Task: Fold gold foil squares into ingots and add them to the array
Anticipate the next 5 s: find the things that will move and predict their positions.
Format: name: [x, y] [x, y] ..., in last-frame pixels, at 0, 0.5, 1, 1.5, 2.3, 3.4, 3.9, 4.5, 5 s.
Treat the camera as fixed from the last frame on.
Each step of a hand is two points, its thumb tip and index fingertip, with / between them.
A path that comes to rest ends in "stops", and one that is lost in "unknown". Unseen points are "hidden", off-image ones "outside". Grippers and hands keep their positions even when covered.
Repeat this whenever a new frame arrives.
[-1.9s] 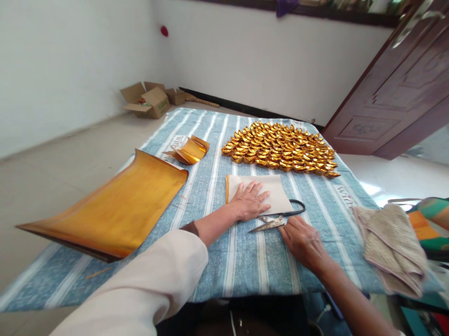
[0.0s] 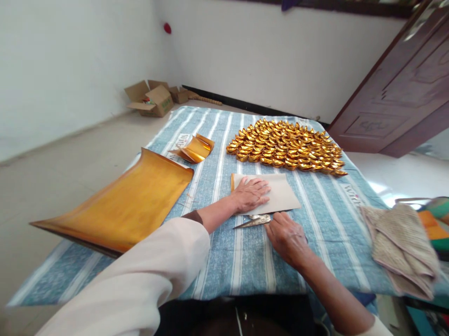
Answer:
black-handled scissors: [267, 218] [267, 216] [267, 216] [267, 218] [289, 232] [335, 190] stops
white-backed gold foil sheet: [265, 193] [263, 191] [263, 190] [263, 189] [262, 189] [262, 189] [257, 186] [246, 188] [260, 185]
white-backed gold foil sheet: hidden hidden hidden hidden hidden [280, 204] [280, 204] [280, 204] [251, 203]
right hand: [269, 223]/[271, 234] [264, 221]/[265, 229] [260, 221]/[261, 227] [260, 223]/[259, 227] [270, 237]/[272, 244] [324, 193]/[324, 197] [283, 185]/[290, 186] [272, 187]/[273, 189] [291, 181]/[294, 182]

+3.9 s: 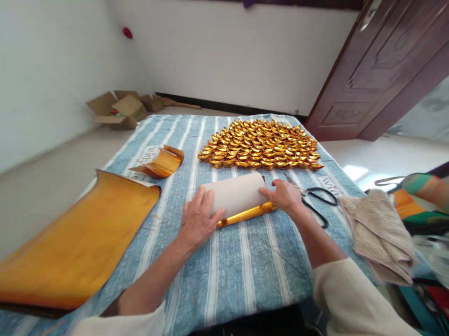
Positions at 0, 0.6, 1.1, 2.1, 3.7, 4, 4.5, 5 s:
white-backed gold foil sheet: [235, 195] [222, 201] [235, 196] [243, 199] [236, 184] [233, 210] [243, 221] [241, 224]
white-backed gold foil sheet: [244, 216] [244, 216] [226, 218] [177, 198] stops
left hand: [221, 209]/[214, 192] [197, 206]/[186, 187] [190, 204]/[192, 198] [140, 199]/[140, 193] [216, 186]/[225, 184] [226, 201]/[230, 201] [228, 211]/[233, 198] [223, 209]/[219, 193]
right hand: [261, 190]/[270, 189] [249, 195]/[251, 196] [266, 187]/[270, 187] [268, 188]/[275, 190] [274, 187]/[270, 181] [266, 199]/[260, 179] [269, 211]/[256, 212] [263, 218]/[258, 219]

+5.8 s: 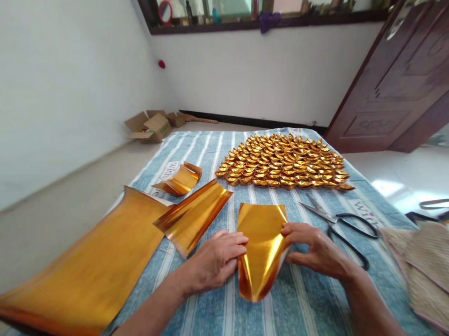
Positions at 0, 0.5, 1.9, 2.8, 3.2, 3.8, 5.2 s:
white-backed gold foil sheet: [261, 247] [260, 222] [262, 225] stops
left hand: [236, 259]/[250, 259] [237, 236]/[236, 248] [240, 231]/[246, 227] [264, 237]/[263, 226] [264, 238]/[262, 225] [265, 239]/[263, 225] [245, 243]/[260, 226]
right hand: [287, 254]/[280, 249] [285, 228]/[282, 231] [285, 234]/[281, 233] [285, 233]/[281, 232] [285, 233]/[280, 232] [285, 233]/[284, 237] [289, 241]/[285, 229]

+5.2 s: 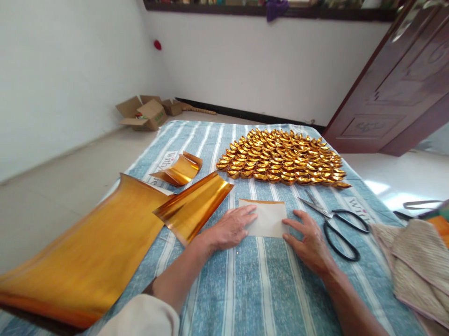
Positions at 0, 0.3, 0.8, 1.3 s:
right hand: [286, 233]/[283, 222] [292, 234]/[286, 223] [322, 226]/[320, 220] [327, 229]/[329, 232]

